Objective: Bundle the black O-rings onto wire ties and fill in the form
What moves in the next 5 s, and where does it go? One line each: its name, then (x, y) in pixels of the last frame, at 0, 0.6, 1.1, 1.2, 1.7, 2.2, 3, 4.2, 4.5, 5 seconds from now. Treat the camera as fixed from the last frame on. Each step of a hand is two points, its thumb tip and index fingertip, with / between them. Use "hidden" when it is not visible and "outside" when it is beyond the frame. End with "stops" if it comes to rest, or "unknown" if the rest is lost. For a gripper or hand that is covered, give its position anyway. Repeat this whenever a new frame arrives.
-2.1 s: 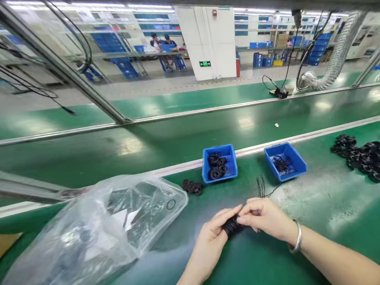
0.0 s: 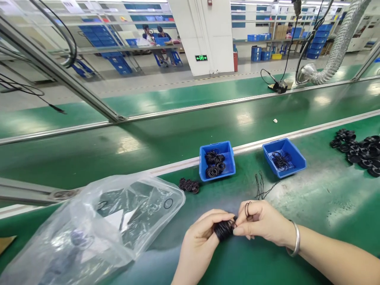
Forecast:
bunch of black O-rings: (247, 210) (249, 196) (252, 207) (252, 206) (255, 195) (251, 208) stops
left hand: (227, 226)/(231, 221) (226, 218)/(225, 216) (228, 224)/(231, 225) (228, 224)/(231, 225) (226, 221)/(227, 219) (227, 226)/(232, 220) (222, 233)/(233, 227) (222, 226)/(230, 223) (223, 225)/(233, 222) (220, 227)/(233, 219)
right hand: (236, 239)/(237, 231) (246, 201)/(246, 205) (236, 232)/(241, 228) (238, 227)/(243, 227) (247, 202)/(247, 208) (237, 243)/(242, 230) (239, 226)/(244, 228) (237, 226)/(238, 224) (237, 228)/(241, 228) (238, 225)/(241, 227)

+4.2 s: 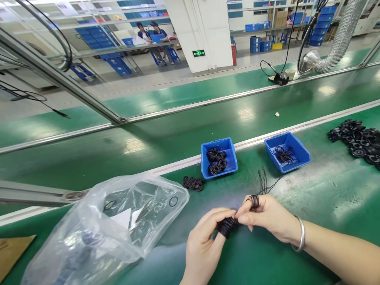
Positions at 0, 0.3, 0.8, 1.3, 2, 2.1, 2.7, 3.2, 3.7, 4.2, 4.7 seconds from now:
bunch of black O-rings: (227, 226) (229, 225) (230, 225) (229, 229) (223, 223) (224, 224) (228, 231) (226, 226) (229, 228) (234, 232) (225, 224)
bunch of black O-rings: (254, 202) (255, 201) (255, 202) (257, 202) (256, 191) (257, 193) (255, 204) (256, 197) (254, 201) (252, 204) (257, 195)
left hand: (226, 223)/(234, 220) (227, 221)/(236, 218) (223, 224)/(236, 215) (223, 226)/(236, 217) (224, 219)/(231, 214) (224, 220)/(232, 215) (232, 226)/(237, 222) (228, 221)/(231, 218) (230, 224)/(237, 219) (229, 227)/(244, 221) (226, 221)/(233, 216)
right hand: (240, 223)/(241, 221) (240, 224)/(245, 224) (241, 222)/(245, 223) (243, 220)/(246, 223) (248, 199)/(248, 205) (246, 202)/(249, 210) (243, 221)/(251, 226) (242, 210)/(246, 215) (243, 216)/(248, 220) (243, 216)/(247, 221) (245, 206)/(247, 213)

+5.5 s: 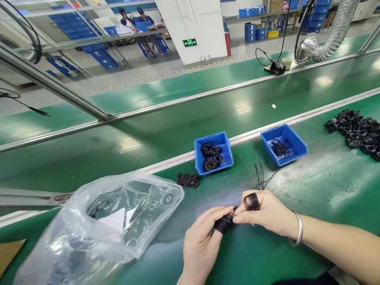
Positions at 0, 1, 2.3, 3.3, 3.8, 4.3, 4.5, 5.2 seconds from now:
bunch of black O-rings: (224, 223) (225, 225) (220, 224) (217, 220) (220, 223) (226, 227) (226, 229) (226, 232)
bunch of black O-rings: (252, 202) (250, 199) (251, 192) (251, 187) (251, 190) (250, 200) (248, 202) (250, 199)
left hand: (223, 219)/(232, 212) (223, 219)/(231, 215) (222, 218)/(228, 213) (219, 215)/(226, 206) (218, 219)/(225, 210) (224, 222)/(233, 217) (220, 225)/(232, 218) (219, 228)/(233, 221)
right hand: (234, 228)/(234, 219) (238, 221)/(241, 221) (238, 204)/(241, 211) (242, 194)/(241, 202) (241, 196)/(240, 211) (236, 229)/(240, 222) (237, 224)/(242, 222) (238, 219)/(243, 220)

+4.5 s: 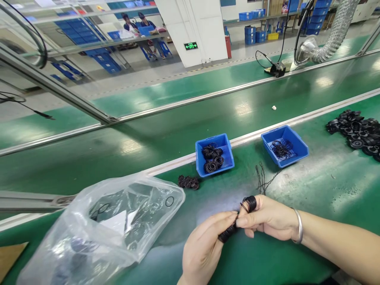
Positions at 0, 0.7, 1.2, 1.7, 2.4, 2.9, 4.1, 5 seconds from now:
bunch of black O-rings: (228, 232) (228, 234) (220, 222) (224, 228) (223, 227) (225, 228) (222, 229) (221, 226)
bunch of black O-rings: (250, 204) (251, 201) (253, 188) (252, 204) (252, 197) (251, 199) (250, 199) (250, 202)
left hand: (222, 227)/(234, 220) (221, 231)/(235, 224) (224, 216)/(227, 213) (226, 222)/(233, 218) (225, 220)/(233, 213) (226, 222)/(235, 212) (227, 221)/(232, 216) (223, 221)/(231, 214)
right hand: (239, 226)/(244, 224) (240, 221)/(245, 223) (243, 194)/(244, 203) (234, 231)/(237, 223) (237, 217)/(240, 218) (238, 218)/(242, 220) (238, 217)/(240, 220) (234, 227)/(235, 220)

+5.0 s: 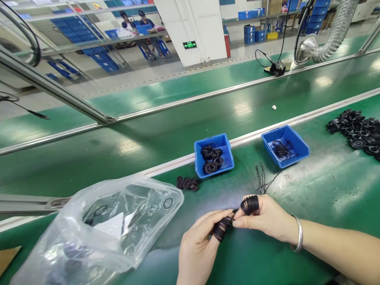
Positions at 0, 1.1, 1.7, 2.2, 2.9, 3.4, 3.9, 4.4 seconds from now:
bunch of black O-rings: (221, 229) (226, 230) (228, 235) (214, 227) (216, 227) (224, 227) (218, 228) (221, 225)
bunch of black O-rings: (251, 204) (250, 206) (248, 205) (251, 190) (253, 189) (250, 201) (251, 192) (253, 188)
left hand: (224, 223)/(231, 217) (226, 225)/(236, 213) (220, 229)/(237, 212) (214, 218)/(222, 208) (220, 219)/(228, 207) (225, 223)/(233, 210) (221, 221)/(230, 205) (224, 219)/(232, 205)
right hand: (235, 231)/(236, 223) (235, 233)/(238, 225) (242, 223)/(247, 227) (245, 195)/(241, 203) (243, 197)/(242, 205) (236, 218)/(237, 217) (242, 200)/(242, 209) (244, 191)/(247, 205)

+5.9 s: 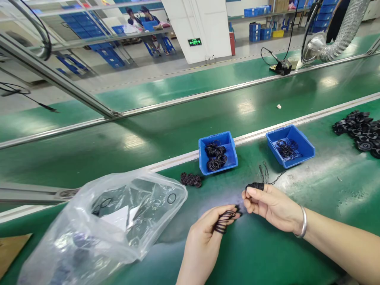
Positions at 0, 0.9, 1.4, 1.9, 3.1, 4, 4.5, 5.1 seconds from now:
bunch of black O-rings: (255, 187) (255, 187) (255, 193) (252, 200) (253, 199) (250, 203) (251, 204) (253, 190)
right hand: (249, 191)/(246, 201) (247, 194)/(243, 199) (241, 207)/(245, 211) (239, 221)/(242, 222) (241, 220)/(242, 220) (239, 223)/(239, 222) (237, 224)/(240, 224) (245, 197)/(240, 202)

